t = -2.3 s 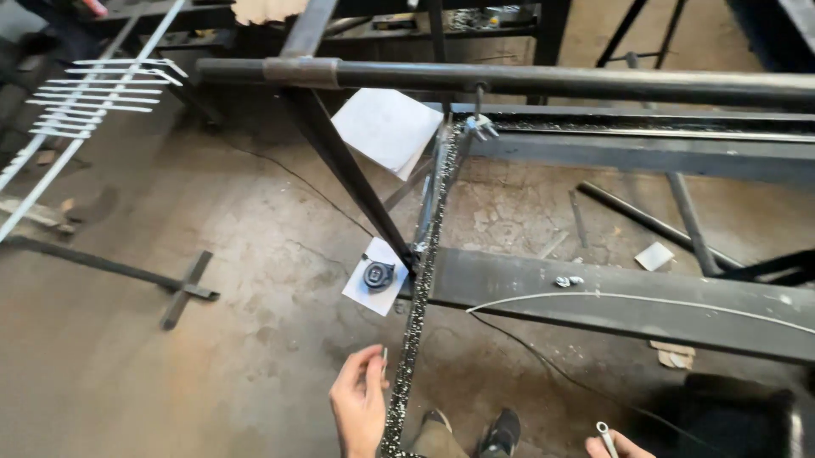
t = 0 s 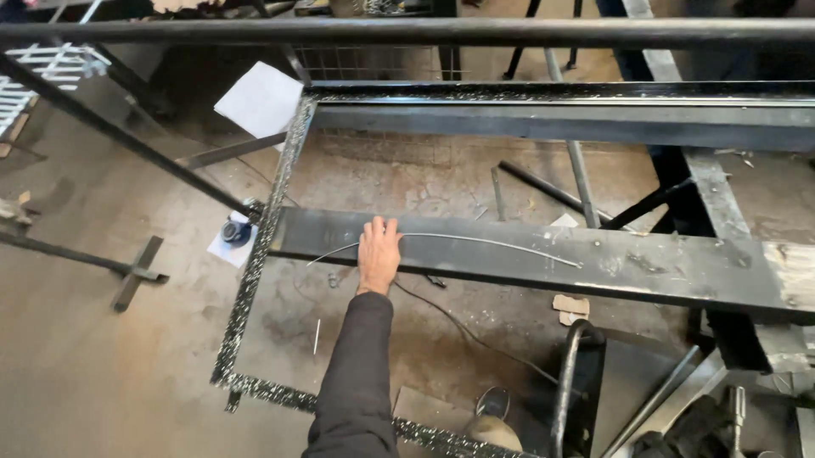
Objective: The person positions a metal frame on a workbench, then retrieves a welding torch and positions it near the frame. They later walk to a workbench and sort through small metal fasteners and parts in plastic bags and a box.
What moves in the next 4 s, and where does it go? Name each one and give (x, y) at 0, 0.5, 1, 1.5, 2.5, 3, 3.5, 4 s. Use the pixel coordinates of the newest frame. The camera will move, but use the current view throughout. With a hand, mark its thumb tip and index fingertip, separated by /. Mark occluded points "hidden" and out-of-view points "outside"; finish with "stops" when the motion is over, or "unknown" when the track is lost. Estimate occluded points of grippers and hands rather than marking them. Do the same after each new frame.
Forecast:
steel wire cable: (443, 237) (444, 219) (516, 247) outside (490, 346) (482, 225) (502, 209) (501, 219)
small silver wrench: hidden hidden outside outside (570, 397) hidden hidden hidden
wheeled welding machine with handle: (656, 401) (656, 401) (656, 401) (656, 401) (654, 423) (664, 425) (664, 432) (674, 439)
left hand: (402, 237)/(394, 227) (417, 237)/(410, 233) (467, 274)/(470, 266) outside/(730, 455) (454, 371)/(460, 367) (455, 242)/(460, 243) (499, 189)/(500, 190) (498, 199)/(503, 199)

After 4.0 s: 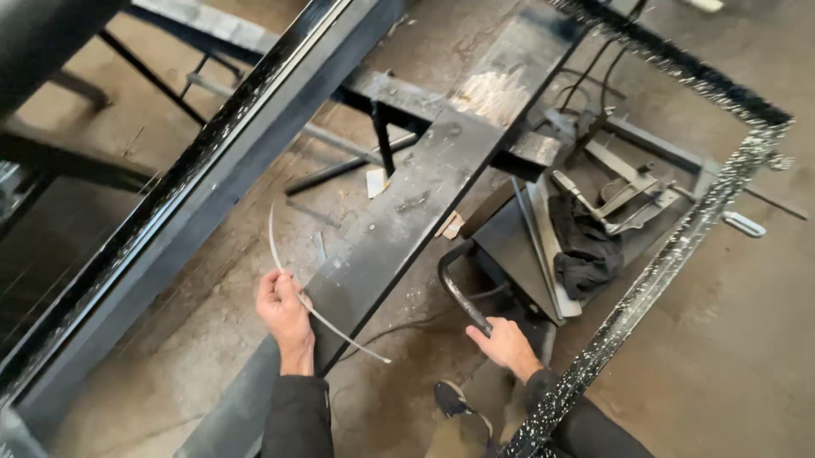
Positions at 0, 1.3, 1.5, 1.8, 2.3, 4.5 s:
steel wire cable: (302, 300) (230, 441) outside outside outside outside
wheeled welding machine with handle: (573, 235) (530, 285) (523, 297) (508, 320) (467, 317) (437, 422)
left hand: (284, 279)/(287, 273) (219, 426)/(228, 429) outside outside outside outside
right hand: (473, 331)/(485, 343) (421, 422)/(435, 424) (415, 439)/(428, 440) outside outside outside

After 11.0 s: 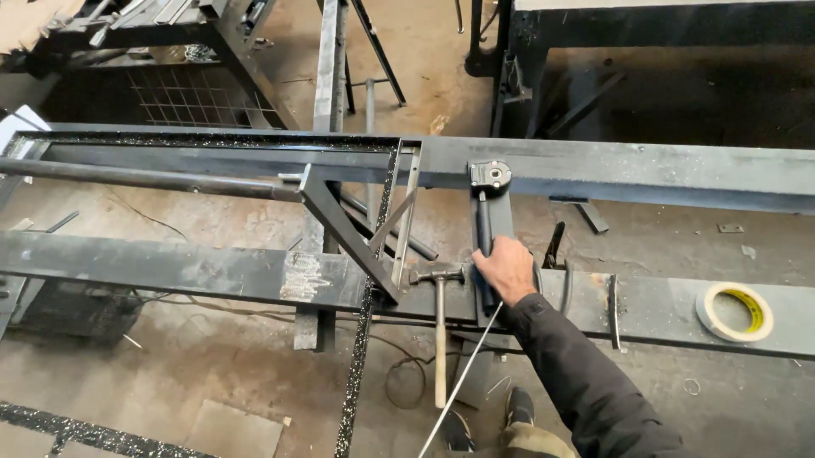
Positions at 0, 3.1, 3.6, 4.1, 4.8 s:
right hand: (478, 250)/(496, 257) outside outside outside outside

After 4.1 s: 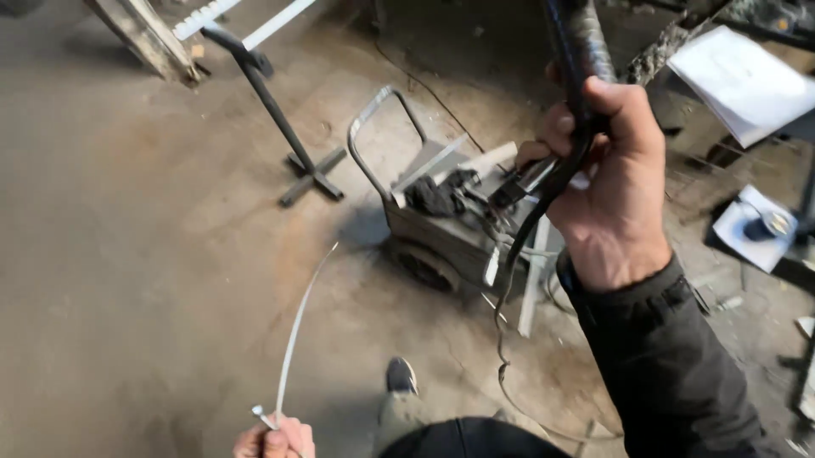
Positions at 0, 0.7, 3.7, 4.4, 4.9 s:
steel wire cable: (289, 350) (373, 225) hidden outside outside
welding torch and ground clamp with leads: (573, 108) (494, 110) hidden hidden hidden
small metal cable clamp: (260, 413) (339, 285) hidden hidden hidden
left hand: (278, 435)/(293, 447) (345, 292)/(354, 303) outside outside unknown
right hand: (601, 89)/(560, 69) (487, 114)/(485, 119) outside outside outside

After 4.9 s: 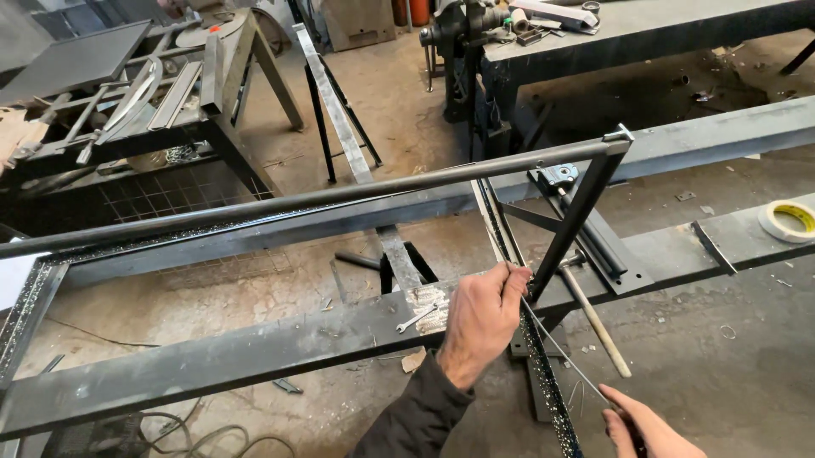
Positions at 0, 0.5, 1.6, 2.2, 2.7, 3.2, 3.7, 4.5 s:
steel wire cable: (563, 354) (539, 323) (281, 344) (694, 378) (670, 401) (447, 402) (473, 399) (513, 394)
small metal cable clamp: hidden hidden hidden hidden hidden hidden (441, 410) (492, 418)
left hand: (523, 272)/(518, 285) (514, 212)/(500, 208) (305, 345)/(328, 322) (629, 451)/(640, 443) outside (405, 388)/(420, 395) (392, 375)/(469, 373) (453, 412)/(467, 377)
right hand: (612, 419)/(606, 389) (594, 409)/(594, 383) (575, 322)/(576, 319) (555, 288)/(551, 285) (523, 361)/(522, 360) (543, 434)/(560, 354) (497, 424)/(487, 398) (489, 437)/(492, 404)

